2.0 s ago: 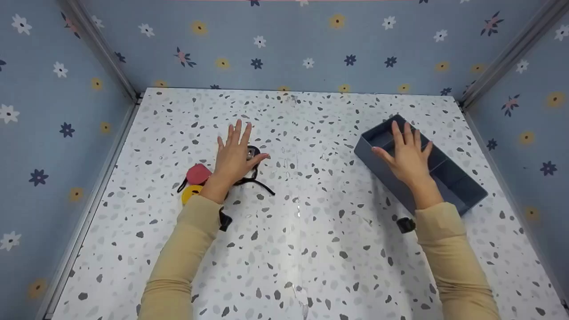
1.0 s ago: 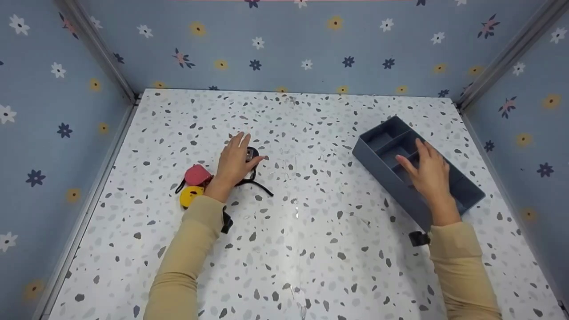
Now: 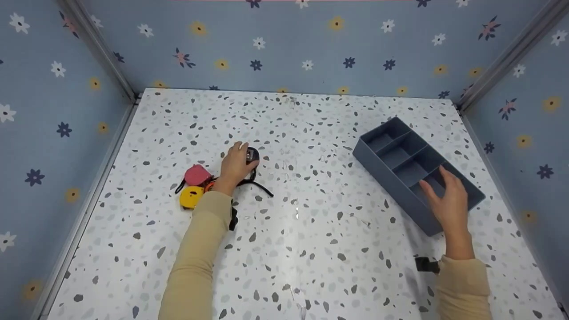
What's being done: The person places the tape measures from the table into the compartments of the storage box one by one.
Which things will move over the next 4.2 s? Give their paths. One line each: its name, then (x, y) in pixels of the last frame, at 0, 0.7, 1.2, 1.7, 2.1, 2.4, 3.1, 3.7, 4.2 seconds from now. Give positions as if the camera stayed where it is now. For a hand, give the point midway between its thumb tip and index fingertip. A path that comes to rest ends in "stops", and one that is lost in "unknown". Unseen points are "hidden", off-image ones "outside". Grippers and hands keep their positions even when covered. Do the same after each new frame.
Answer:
blue-gray compartment storage box: (417, 173) (417, 173) (417, 173) (417, 173) (417, 173) (418, 174) (417, 174) (410, 170) (404, 168)
right hand: (424, 171) (437, 192) (447, 199) (455, 206) (452, 210) (450, 211) (450, 215) (445, 209) (439, 204)

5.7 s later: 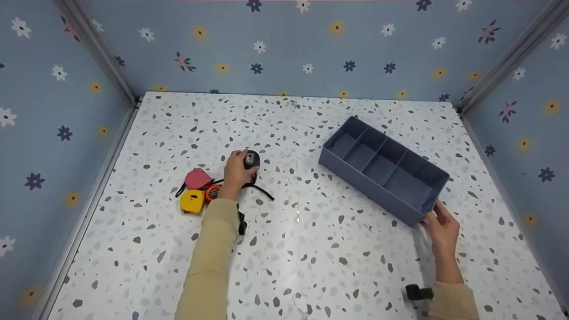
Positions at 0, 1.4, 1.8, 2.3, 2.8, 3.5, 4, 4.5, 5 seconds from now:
blue-gray compartment storage box: (384, 168) (363, 166) (355, 166) (346, 165) (340, 165) (332, 165) (327, 166) (322, 166) (319, 167)
right hand: (424, 199) (408, 190) (402, 187) (396, 184) (391, 181) (385, 177) (380, 174) (374, 172) (372, 172)

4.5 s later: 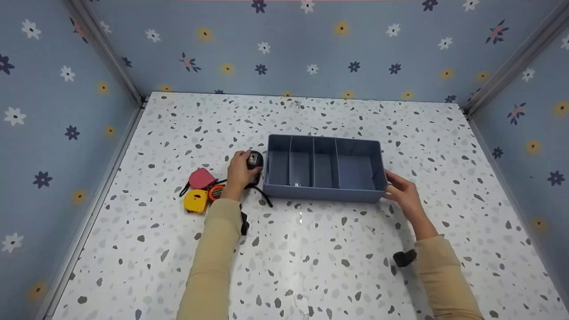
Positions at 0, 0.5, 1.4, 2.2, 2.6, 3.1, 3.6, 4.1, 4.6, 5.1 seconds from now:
black tape measure: (254, 161) (254, 161) (254, 160) (251, 164) (249, 166) (249, 167) (250, 168) (264, 170) (284, 171) (306, 171)
left hand: (250, 154) (250, 153) (250, 154) (247, 159) (245, 160) (245, 160) (246, 162) (260, 164) (280, 164) (302, 164)

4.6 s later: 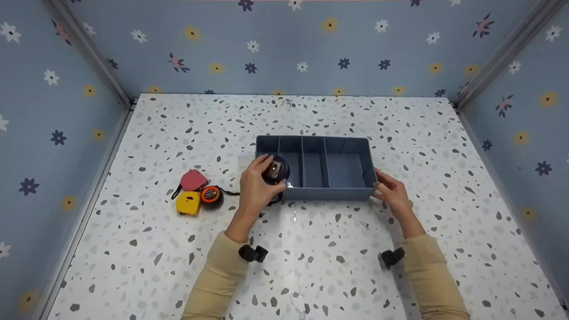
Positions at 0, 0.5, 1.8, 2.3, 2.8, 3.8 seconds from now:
black tape measure: (276, 170) (297, 169) (337, 166) (345, 162) (349, 159) (352, 162)
left hand: (272, 163) (293, 163) (333, 159) (340, 157) (345, 154) (347, 157)

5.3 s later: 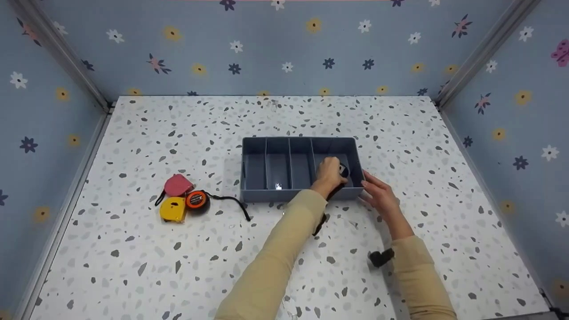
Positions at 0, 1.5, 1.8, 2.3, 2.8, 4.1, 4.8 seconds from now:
left hand: (337, 172) (340, 162) (344, 165) (341, 173) (322, 174) (273, 178) (241, 186)

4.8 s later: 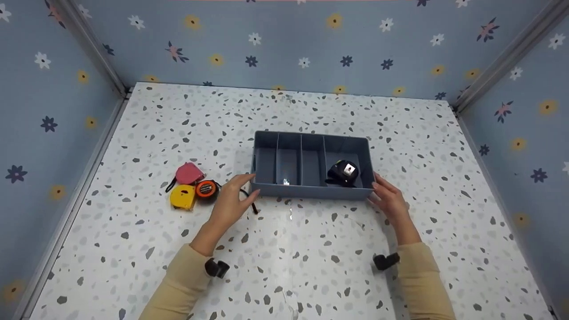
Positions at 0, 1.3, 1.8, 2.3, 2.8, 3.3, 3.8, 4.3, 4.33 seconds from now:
orange and black tape measure: (207, 190) (207, 190) (210, 189) (210, 189) (211, 189) (214, 190) (218, 190) (226, 191) (229, 191)
left hand: (251, 178) (214, 184) (209, 181) (208, 181) (210, 182) (212, 182) (218, 182) (228, 183) (229, 184)

